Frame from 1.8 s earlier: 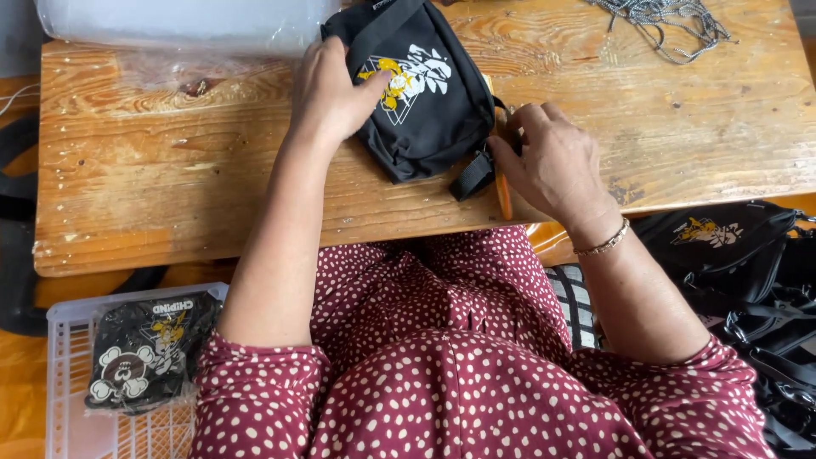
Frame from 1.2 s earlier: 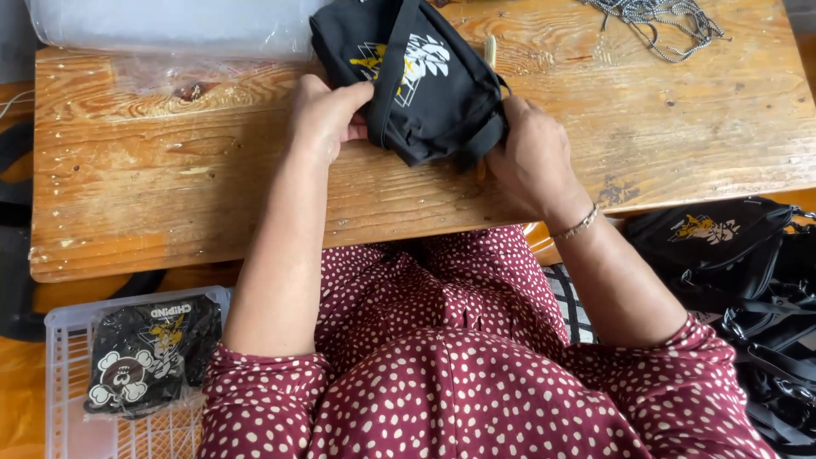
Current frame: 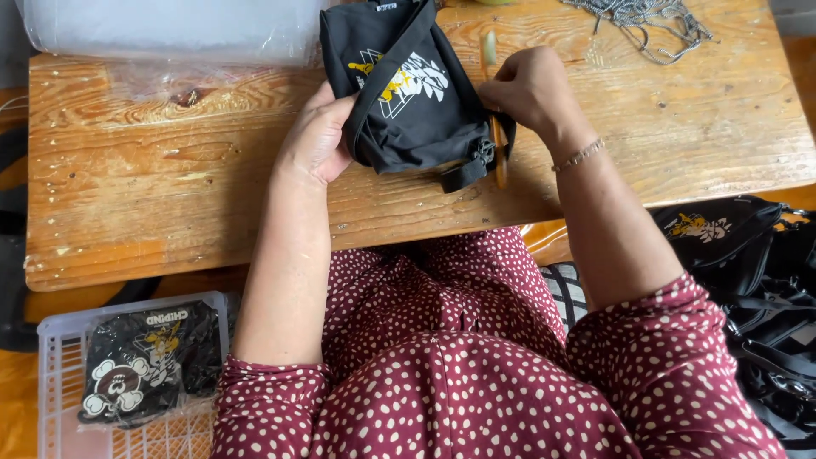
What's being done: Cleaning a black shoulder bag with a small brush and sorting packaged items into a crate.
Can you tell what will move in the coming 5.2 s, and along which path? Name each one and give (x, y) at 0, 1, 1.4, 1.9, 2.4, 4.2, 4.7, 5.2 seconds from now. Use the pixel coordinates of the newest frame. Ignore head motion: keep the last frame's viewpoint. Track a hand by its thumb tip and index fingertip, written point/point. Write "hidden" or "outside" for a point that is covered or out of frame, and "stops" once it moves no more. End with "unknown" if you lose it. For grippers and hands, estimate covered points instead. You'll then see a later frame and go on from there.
black shoulder bag with yellow and white print: (405, 87) (398, 82) (399, 88) (382, 102) (380, 115) stops
orange toothbrush: (495, 112) (549, 79) stops
left hand: (372, 95)/(369, 68) (389, 107)/(395, 88) (395, 100)/(396, 82) (337, 90)/(341, 70) (395, 83)/(376, 47) (478, 112)/(467, 115) (502, 148)/(476, 112) (474, 137)/(469, 123)
right hand: (493, 85)/(503, 92) (437, 130)/(464, 125) (425, 132)/(440, 139) (647, 48)/(693, 11) (600, 79)/(598, 51) (759, 0)/outside unknown

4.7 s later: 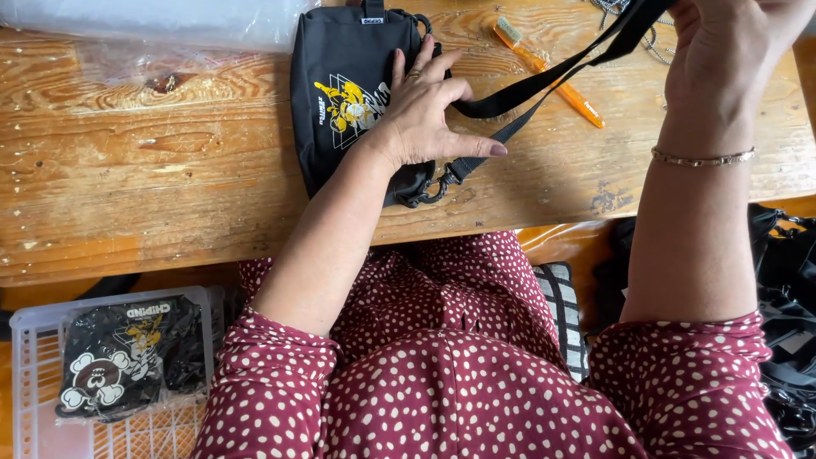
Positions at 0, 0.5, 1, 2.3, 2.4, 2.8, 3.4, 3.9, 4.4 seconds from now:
black shoulder bag with yellow and white print: (360, 107) (363, 108) (364, 110) (376, 116) (377, 117) (385, 106) (392, 101) (395, 101) (390, 94)
left hand: (494, 148)/(469, 108) (466, 134)/(462, 119) (471, 138)/(462, 121) (428, 86)/(410, 109) (430, 87)/(414, 109) (412, 59)/(392, 83) (453, 81)/(426, 97) (408, 40)/(386, 25) (428, 49)/(405, 21)

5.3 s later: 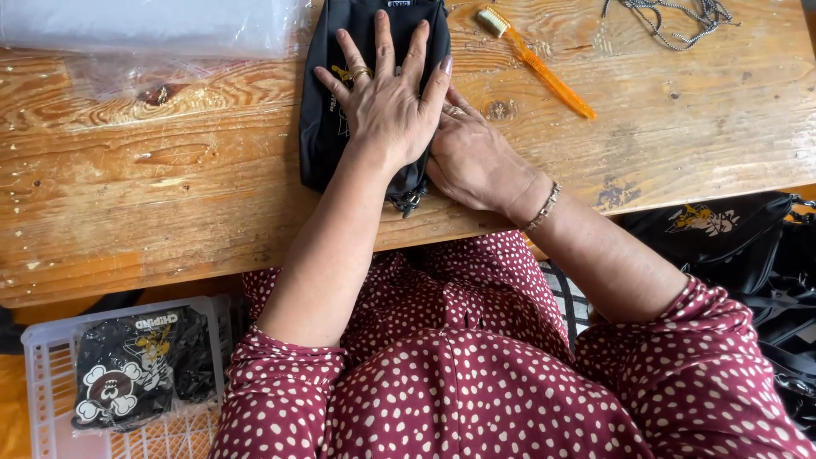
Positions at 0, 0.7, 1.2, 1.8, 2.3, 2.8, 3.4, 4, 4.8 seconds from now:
black shoulder bag with yellow and white print: (372, 97) (372, 92) (374, 98) (424, 103) (440, 107) (440, 106) (441, 103) (441, 112) (451, 115)
orange toothbrush: (537, 64) (537, 64) (537, 64) (537, 64) (537, 64) (517, 33) outside (439, 61) (427, 71)
left hand: (445, 66)/(422, 24) (436, 76)/(415, 27) (456, 91)/(407, 29) (461, 113)/(429, 64) (504, 105)/(478, 51) (524, 142)/(483, 53) (529, 136)/(490, 60) (513, 143)/(512, 100) (519, 143)/(512, 122)
right hand: (427, 156)/(422, 142) (466, 89)/(457, 76) (392, 68)/(399, 28) (423, 55)/(421, 24) outside/(482, 11) (506, 46)/(520, 37) (506, 8)/outside (461, 81)/(449, 72) (447, 74)/(449, 76)

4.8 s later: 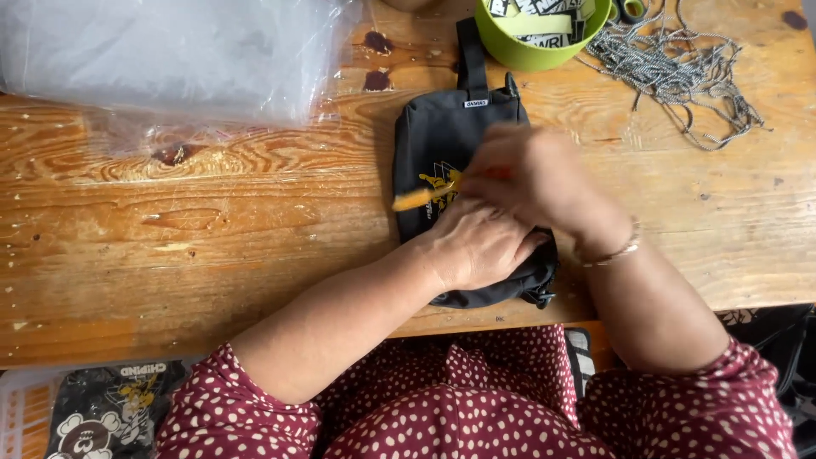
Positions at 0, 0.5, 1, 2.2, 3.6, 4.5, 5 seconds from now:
black shoulder bag with yellow and white print: (472, 196) (470, 201) (472, 199) (446, 189) (454, 188) stops
orange toothbrush: (459, 186) (499, 109) (525, 155) (537, 183) (555, 137) (568, 124) (570, 128)
left hand: (542, 235)/(535, 210) (542, 238)/(551, 191) (544, 236)/(553, 187) (471, 121)/(474, 131) (483, 127)/(493, 112) stops
right hand: (473, 163)/(474, 166) (497, 116)/(508, 117) (533, 141)/(539, 139) (547, 190)/(552, 184) (550, 140)/(558, 138) (569, 128)/(578, 128) (572, 132)/(581, 132)

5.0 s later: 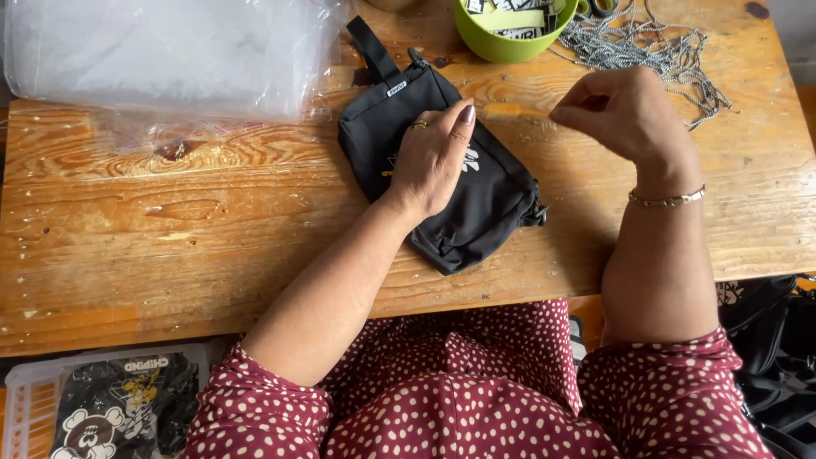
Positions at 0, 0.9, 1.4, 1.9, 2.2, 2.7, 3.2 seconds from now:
orange toothbrush: (548, 115) (519, 152) (516, 151) (519, 176) (530, 166) (542, 131) (530, 117)
left hand: (466, 109)/(473, 100) (470, 114)/(466, 94) (473, 114)/(466, 97) (480, 120)/(474, 98) (484, 121)/(477, 98) (486, 127)/(477, 101) (491, 126)/(468, 94)
right hand: (551, 119)/(559, 119) (522, 145)/(533, 146) (519, 147)/(526, 143) (518, 174)/(533, 175) (533, 164)/(542, 162) (539, 129)/(570, 144) (500, 147)/(515, 141)

